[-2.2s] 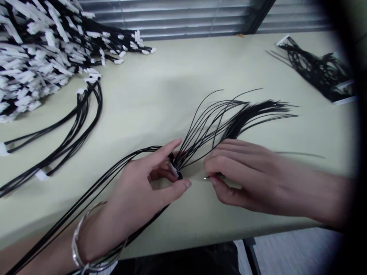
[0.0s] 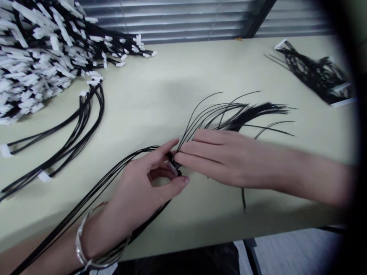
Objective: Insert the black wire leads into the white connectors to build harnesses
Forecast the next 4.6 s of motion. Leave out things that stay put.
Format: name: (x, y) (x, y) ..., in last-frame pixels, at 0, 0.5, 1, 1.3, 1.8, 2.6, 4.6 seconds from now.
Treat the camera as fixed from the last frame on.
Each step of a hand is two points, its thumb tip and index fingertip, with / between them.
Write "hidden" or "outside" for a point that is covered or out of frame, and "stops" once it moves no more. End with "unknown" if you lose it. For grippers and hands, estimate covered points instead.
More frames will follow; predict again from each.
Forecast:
single black wire lead: hidden hidden hidden (265, 159) (242, 143) (226, 140) hidden
left hand: (186, 177)/(178, 139) (183, 170)/(170, 138) (185, 172)/(174, 138) (185, 179)/(180, 140) (184, 180)/(180, 140) (186, 179)/(180, 141) (185, 171)/(173, 137)
right hand: (197, 162)/(181, 159) (267, 179)/(239, 179) unknown

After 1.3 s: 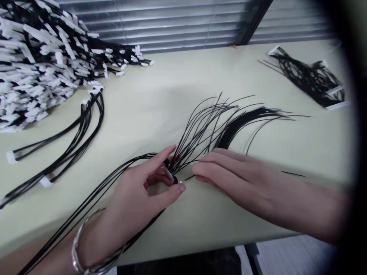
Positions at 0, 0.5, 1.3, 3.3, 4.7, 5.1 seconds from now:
single black wire lead: (252, 164) (230, 149) (217, 145) hidden hidden hidden
left hand: (180, 184)/(175, 145) (179, 184)/(175, 146) (180, 184)/(174, 146) (179, 176)/(168, 142) (180, 184)/(175, 146) (180, 184)/(175, 146)
right hand: (221, 173)/(203, 179) (202, 178)/(186, 172) (193, 168)/(187, 171) (245, 175)/(229, 176) (188, 170)/(183, 169) (190, 169)/(185, 172)

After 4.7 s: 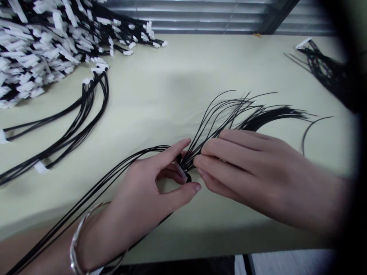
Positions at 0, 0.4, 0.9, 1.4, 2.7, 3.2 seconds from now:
right hand: (208, 170)/(199, 168) (211, 169)/(201, 171) (213, 172)/(199, 170) (205, 180)/(195, 177) (267, 103)/(250, 90) (339, 46)/(295, 49)

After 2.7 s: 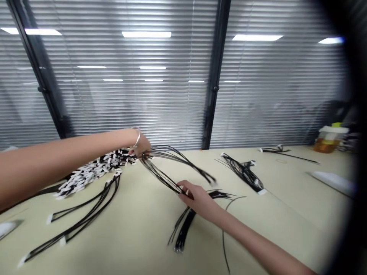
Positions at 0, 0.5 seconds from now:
black wire harness with white connector and many leads: (152, 157) (173, 120)
left hand: (156, 140)/(154, 143) (174, 98)/(174, 95)
right hand: (180, 193)/(179, 187) (198, 174)/(193, 172)

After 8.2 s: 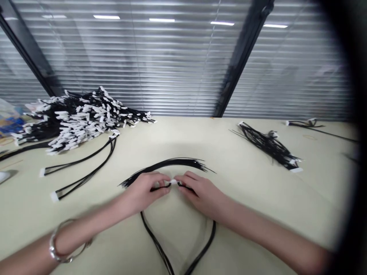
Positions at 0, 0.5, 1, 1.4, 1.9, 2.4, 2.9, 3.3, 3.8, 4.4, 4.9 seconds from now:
black wire harness with white connectors: (177, 225) (175, 224) (180, 226) (179, 223) (181, 223) (184, 222) (183, 221) (180, 232) (180, 242) (180, 246) (179, 247)
single black wire lead: hidden hidden hidden hidden hidden hidden (146, 161) (149, 144) (169, 137) (171, 165) (165, 164)
left hand: (169, 189)/(173, 182) (167, 185)/(170, 195) (166, 195)/(175, 195) (166, 194)/(173, 197) (169, 194)/(173, 195) (149, 166)/(148, 169) (142, 149)/(144, 145) (157, 163)/(158, 167) (164, 177)/(168, 174) (172, 194)/(171, 193) (173, 196)/(173, 195)
right hand: (182, 187)/(173, 183) (183, 189)/(181, 203) (184, 193)/(179, 196) (185, 192)/(180, 194) (183, 195)/(183, 198) (183, 196)/(183, 200) (183, 194)/(180, 197) (179, 200)/(178, 201) (178, 201)/(176, 204) (178, 202)/(178, 204) (176, 203)/(180, 204)

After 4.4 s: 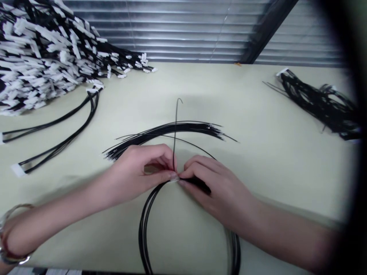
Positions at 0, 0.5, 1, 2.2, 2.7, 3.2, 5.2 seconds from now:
single black wire lead: (175, 131) (166, 130) (164, 130) (173, 137) (187, 130) (172, 135) (185, 138)
single black wire lead: hidden hidden hidden (171, 138) (167, 97) (155, 135) (181, 138)
left hand: (177, 174)/(176, 172) (179, 176)/(178, 174) (177, 176)/(178, 176) (115, 135)/(123, 137) (152, 150)/(152, 147) (176, 173)/(175, 176) unknown

